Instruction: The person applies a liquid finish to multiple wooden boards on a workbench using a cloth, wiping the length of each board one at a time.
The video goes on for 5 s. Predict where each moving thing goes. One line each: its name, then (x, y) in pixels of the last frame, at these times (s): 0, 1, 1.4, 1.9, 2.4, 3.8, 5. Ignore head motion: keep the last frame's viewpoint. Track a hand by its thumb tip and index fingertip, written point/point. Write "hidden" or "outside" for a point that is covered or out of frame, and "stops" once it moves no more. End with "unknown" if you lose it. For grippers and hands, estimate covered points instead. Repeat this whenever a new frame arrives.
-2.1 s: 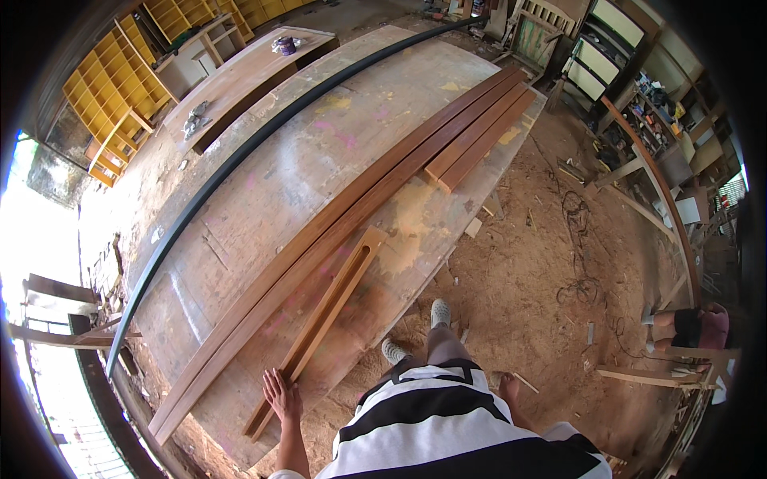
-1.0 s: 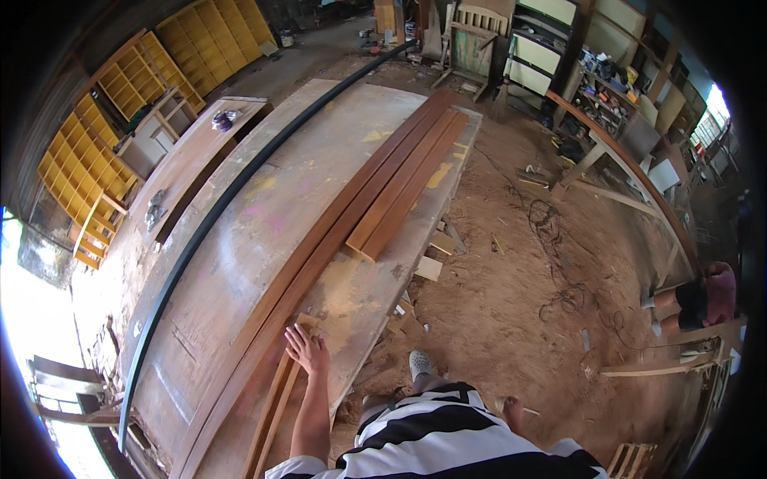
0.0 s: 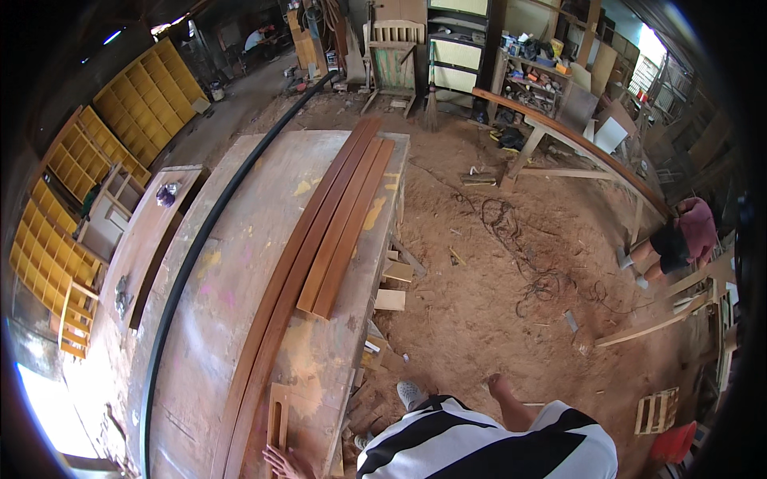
slotted wooden board: (276, 461) (282, 456) (298, 430) (301, 427) (300, 426) (317, 436) (315, 439)
white folded cloth: (487, 384) (478, 372) (466, 362) (474, 366) (473, 367) (330, 351) (326, 357)
left hand: (288, 450)/(265, 445) (296, 447)/(273, 441) (315, 429)/(292, 419) (314, 427)/(291, 417) (312, 432)/(288, 424) (312, 478)/(288, 477) (313, 474)/(289, 475)
right hand: (488, 379)/(489, 378) (479, 371)/(482, 372) (466, 362)/(467, 360) (474, 366)/(475, 366) (471, 366)/(472, 365) (342, 365)/(337, 355) (327, 373)/(336, 367)

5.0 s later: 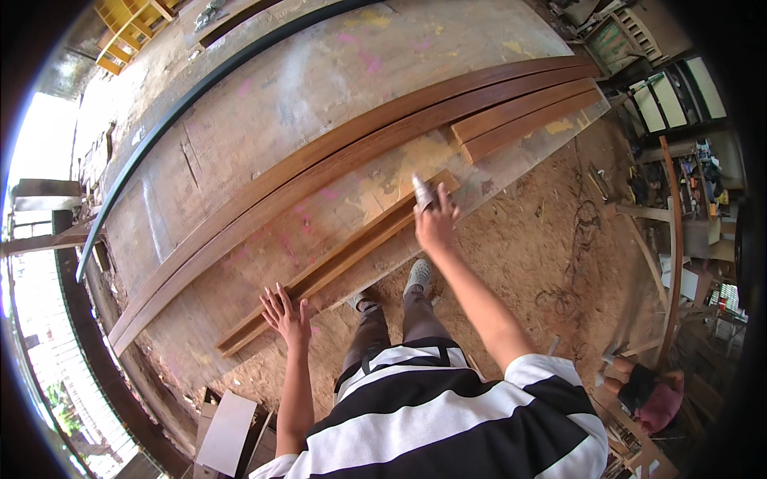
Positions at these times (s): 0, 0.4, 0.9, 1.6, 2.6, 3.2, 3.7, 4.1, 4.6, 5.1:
slotted wooden board: (336, 262) hidden hidden (340, 257) hidden (329, 261) (322, 275) (326, 270) (334, 263) (330, 261)
white folded cloth: (423, 192) (429, 185) (419, 197) (442, 184) (403, 237) (367, 251) (334, 280) (461, 200) (414, 212) (380, 243)
right hand: (413, 207)/(421, 208) (417, 205)/(424, 197) (421, 207)/(423, 204) (441, 201)/(442, 197) (410, 256)/(411, 254) (379, 268)/(365, 251) (342, 296)/(330, 276) (455, 221)/(458, 205) (428, 225)/(413, 207) (394, 258)/(376, 242)

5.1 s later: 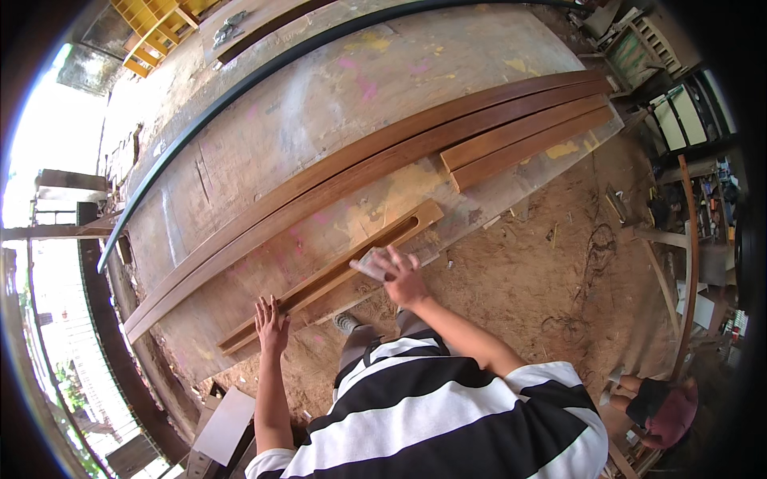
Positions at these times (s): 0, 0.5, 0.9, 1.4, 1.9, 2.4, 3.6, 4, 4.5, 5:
white folded cloth: (372, 265) (417, 217) (404, 224) (417, 215) (333, 274) (330, 270) (433, 219) (399, 241) (392, 251) (437, 222)
left hand: (288, 318)/(272, 295) (287, 317)/(271, 295) (289, 315)/(273, 293) (295, 315)/(277, 294) (268, 335)/(252, 316) unknown
right hand: (385, 280)/(367, 264) (420, 224)/(414, 204) (414, 235)/(400, 224) (419, 231)/(426, 222) (335, 285)/(333, 265) (330, 282)/(332, 264) (426, 230)/(421, 216) (402, 249)/(390, 233) (398, 258)/(388, 242) (433, 235)/(440, 212)

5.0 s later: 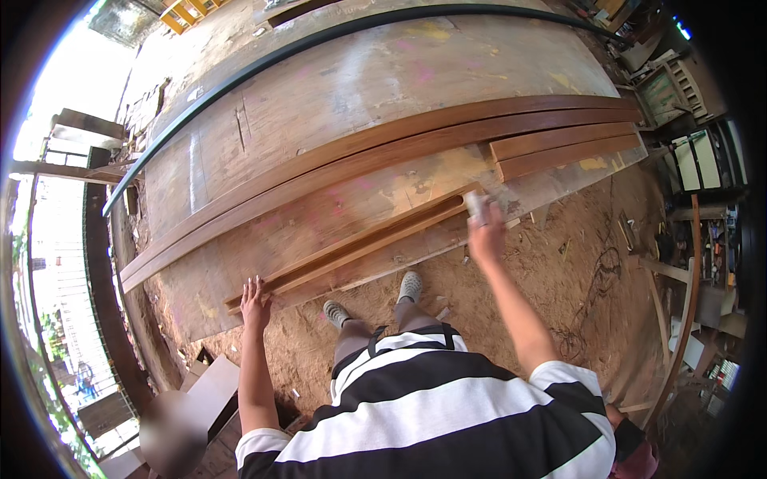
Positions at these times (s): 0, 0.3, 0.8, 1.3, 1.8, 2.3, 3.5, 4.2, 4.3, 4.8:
slotted wooden board: (351, 249) (358, 245) (341, 256) (340, 257) (343, 258) (342, 250) (343, 252) (348, 253) (343, 252) (333, 258)
white folded cloth: (477, 207) (358, 282) (360, 254) (384, 252) (355, 259) (289, 283) (290, 293) (265, 293) (283, 279) (427, 286)
left hand: (270, 299)/(257, 276) (275, 295)/(262, 271) (286, 293)/(271, 271) (267, 299)/(248, 279) (263, 300)/(249, 281) (261, 299)/(246, 280) (265, 300)/(250, 281) (265, 300)/(249, 280) (263, 302)/(244, 283) (281, 295)/(255, 281)
right hand: (471, 220)/(482, 198) (368, 290)/(357, 271) (361, 269)/(363, 248) (373, 265)/(383, 246) (349, 275)/(351, 255) (297, 295)/(287, 280) (298, 305)/(290, 287) (271, 304)/(261, 287) (290, 293)/(281, 274) (417, 294)/(430, 282)

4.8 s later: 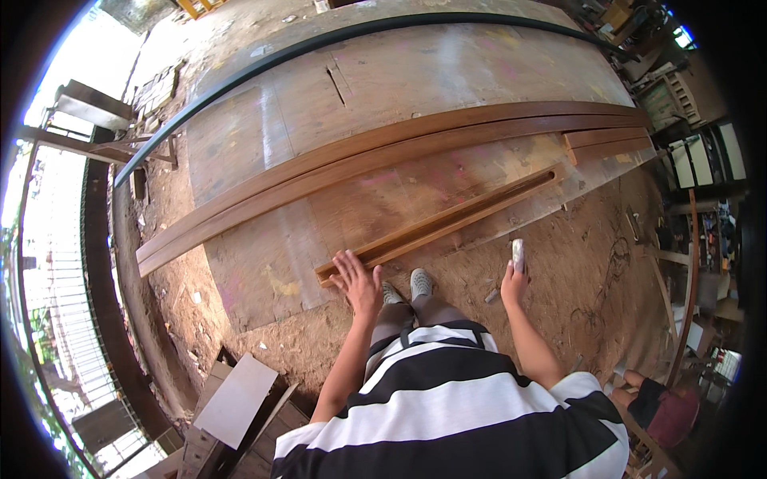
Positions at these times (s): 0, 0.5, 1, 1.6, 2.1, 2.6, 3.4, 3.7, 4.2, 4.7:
white folded cloth: (518, 254) (529, 225) (366, 256) (385, 250) (415, 243) (363, 255) (334, 266) (394, 247) (346, 279) (359, 274)
left hand: (380, 266)/(348, 251) (374, 279)/(365, 251) (342, 309)/(332, 283) (349, 319)/(351, 291) (348, 322)/(352, 294) (346, 319)/(350, 293) (347, 319)/(353, 296) (345, 315)/(349, 292) (317, 278)/(305, 257) (304, 285)/(299, 268)
right hand: (510, 262)/(519, 251) (522, 229)/(526, 226) (365, 273)/(363, 252) (380, 265)/(382, 242) (403, 256)/(408, 234) (367, 270)/(370, 254) (334, 288)/(328, 269) (392, 265)/(396, 244) (343, 297)/(339, 278) (353, 293)/(348, 274)

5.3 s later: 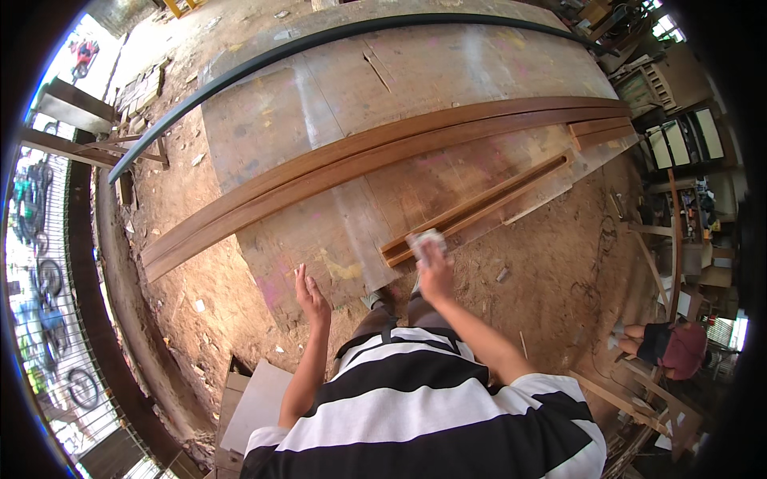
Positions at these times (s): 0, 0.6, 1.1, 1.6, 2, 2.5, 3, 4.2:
white folded cloth: (427, 244) (443, 234) (474, 221) (435, 237) (379, 288) (442, 236) (503, 205) (538, 199)
left hand: (310, 277)/(304, 264) (306, 287)/(300, 275) (303, 285)/(301, 273) (307, 283)/(308, 272) (314, 284)/(315, 275) (312, 284)/(314, 276) (346, 272)/(346, 263) (411, 278)/(399, 253)
right hand: (420, 266)/(420, 244) (431, 254)/(434, 234) (458, 238)/(465, 218) (435, 259)/(435, 239) (388, 300)/(377, 287) (437, 252)/(436, 233) (502, 219)/(508, 202) (532, 209)/(533, 204)

